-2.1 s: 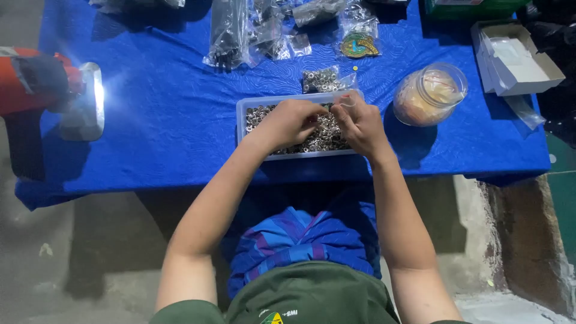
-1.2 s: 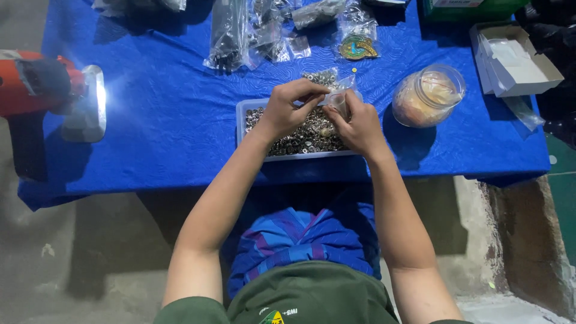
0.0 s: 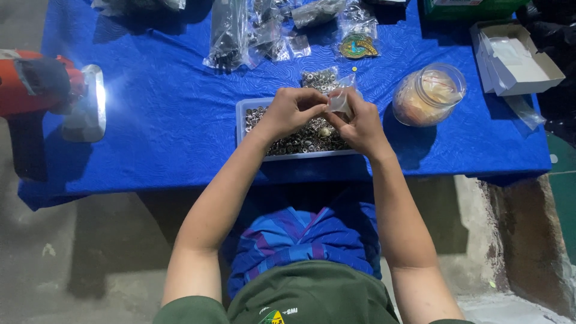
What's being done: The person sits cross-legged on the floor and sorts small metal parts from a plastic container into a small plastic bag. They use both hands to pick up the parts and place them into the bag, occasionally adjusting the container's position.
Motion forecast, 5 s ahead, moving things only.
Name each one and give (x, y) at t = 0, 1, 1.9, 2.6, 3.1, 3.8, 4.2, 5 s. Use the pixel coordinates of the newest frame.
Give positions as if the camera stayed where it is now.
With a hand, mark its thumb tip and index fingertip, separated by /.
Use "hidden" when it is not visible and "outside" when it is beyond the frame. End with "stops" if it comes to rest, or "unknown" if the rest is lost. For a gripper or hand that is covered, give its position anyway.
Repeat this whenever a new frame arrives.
left hand: (326, 107)/(330, 101) (324, 112)/(323, 86) (316, 104)/(321, 96) (327, 101)/(327, 101) (318, 94)/(323, 80) (322, 135)/(325, 129) (321, 118)/(321, 113) (313, 106)/(326, 102)
right hand: (323, 115)/(330, 99) (323, 115)/(322, 105) (325, 115)/(329, 109) (318, 117)/(324, 106) (329, 105)/(334, 95) (333, 99)/(331, 115) (333, 100)/(332, 117) (320, 106)/(331, 112)

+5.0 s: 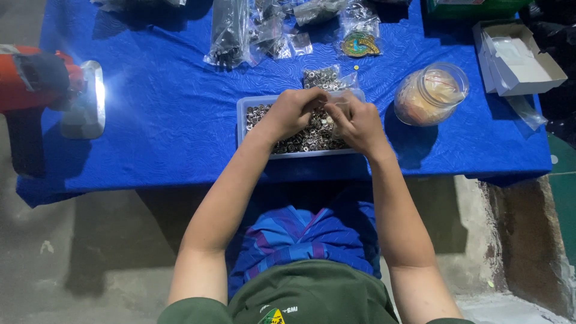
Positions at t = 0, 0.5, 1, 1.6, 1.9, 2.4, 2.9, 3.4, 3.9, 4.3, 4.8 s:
small clear plastic bag: (340, 102) (328, 108) (333, 104) (349, 94) (348, 93) (346, 92) (342, 97) (290, 117) (232, 121) (242, 121) (246, 117)
rectangular plastic container of metal parts: (301, 125) (301, 125) (301, 125) (301, 125) (301, 125) (301, 125) (301, 125) (301, 125) (306, 125) (311, 125) (320, 122)
left hand: (314, 104)/(328, 100) (314, 102)/(343, 79) (324, 96)/(332, 62) (325, 140)/(333, 127) (327, 129)/(332, 121) (323, 98)/(322, 96) (315, 83)/(319, 72) (287, 102)/(301, 91) (251, 115)/(232, 111) (264, 126)/(248, 117) (267, 120)/(253, 112)
right hand: (322, 105)/(333, 110) (318, 118)/(334, 114) (320, 111)/(328, 103) (337, 94)/(341, 90) (337, 94)/(338, 93) (333, 96)/(340, 94) (321, 108)/(337, 90) (296, 150)/(299, 124) (354, 137)/(376, 112) (370, 125)/(371, 116) (381, 124)/(383, 114)

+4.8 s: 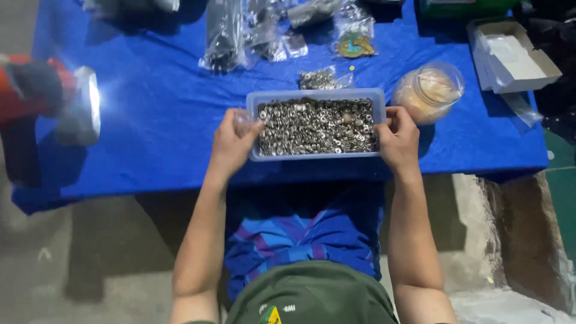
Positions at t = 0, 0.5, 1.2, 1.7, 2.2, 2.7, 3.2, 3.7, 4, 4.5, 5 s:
small clear plastic bag: (242, 121) (224, 96) (294, 89) (285, 89) (292, 94) (291, 93) (292, 94) (294, 98) (293, 98) (292, 95) (286, 92)
left hand: (264, 124)/(249, 116) (246, 90)/(236, 90) (299, 91)/(295, 86) (302, 85)/(294, 90) (304, 97)/(297, 94) (302, 97)/(294, 95) (301, 98)/(295, 93) (304, 102)/(296, 94) (304, 100)/(295, 95) (308, 96)/(295, 96) (303, 93)/(294, 95)
right hand: (377, 126)/(379, 115) (374, 112)/(380, 102) (286, 139)/(295, 119) (295, 128)/(301, 122) (302, 119)/(305, 114) (303, 118)/(306, 112) (304, 117)/(307, 111) (305, 114)/(308, 108) (307, 114)/(309, 109) (308, 123)/(309, 116) (307, 120)/(311, 115)

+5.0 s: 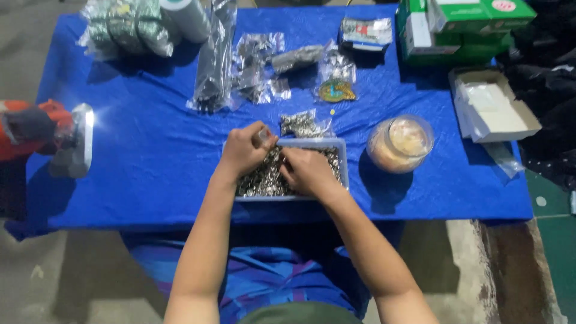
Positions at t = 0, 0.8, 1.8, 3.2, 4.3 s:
small clear plastic bag: (263, 138) (268, 137) (275, 145) (274, 149) (276, 159)
left hand: (279, 139)/(271, 140) (282, 139)/(270, 139) (283, 143)/(275, 143) (283, 150)/(276, 147) (281, 163)/(279, 156)
right hand: (282, 166)/(286, 161) (283, 165)/(286, 160) (281, 165)/(281, 158) (342, 243)/(346, 242) (372, 231)/(376, 230)

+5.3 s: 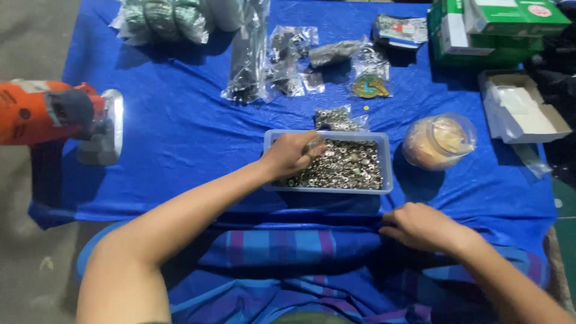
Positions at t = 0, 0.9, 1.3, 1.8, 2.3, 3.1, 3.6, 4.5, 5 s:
small clear plastic bag: (314, 146) (307, 143) (309, 144) (306, 143) (309, 145) (304, 177) (308, 146) (307, 143) (301, 142)
left hand: (322, 150)/(318, 146) (321, 142)/(314, 142) (320, 147)/(315, 144) (320, 145)/(314, 142) (322, 149)/(313, 145) (322, 180)/(314, 175) (321, 148)/(308, 144) (322, 145)/(315, 146) (316, 139)/(306, 144)
right hand: (384, 233)/(387, 228) (335, 155)/(339, 157) (328, 154)/(328, 152) (327, 157)/(327, 152) (328, 156)/(328, 153) (347, 192)/(341, 182) (338, 165)/(337, 160) (351, 168)/(348, 157) (361, 150)/(365, 145)

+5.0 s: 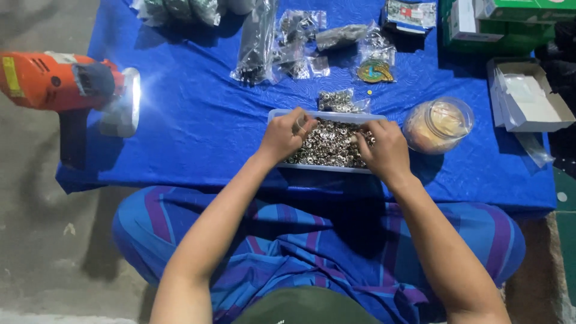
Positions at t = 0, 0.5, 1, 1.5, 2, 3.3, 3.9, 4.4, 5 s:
small clear plastic bag: (301, 125) (286, 133) (283, 128) (284, 128) (284, 128) (303, 136) stops
rectangular plastic container of metal parts: (328, 142) (329, 143) (328, 143) (328, 143) (328, 143) (314, 145) stops
left hand: (315, 122)/(306, 127) (300, 125)/(292, 130) (296, 121)/(290, 128) (296, 122)/(288, 130) (294, 120)/(288, 128) (316, 133)/(312, 133) (314, 144)/(312, 131) stops
right hand: (358, 135)/(362, 130) (376, 135)/(386, 115) (386, 146)/(392, 120) (384, 144)/(390, 121) (385, 143)/(391, 121) (340, 143)/(338, 126) (327, 141)/(324, 140) (313, 153)/(313, 143) (316, 146)/(317, 146)

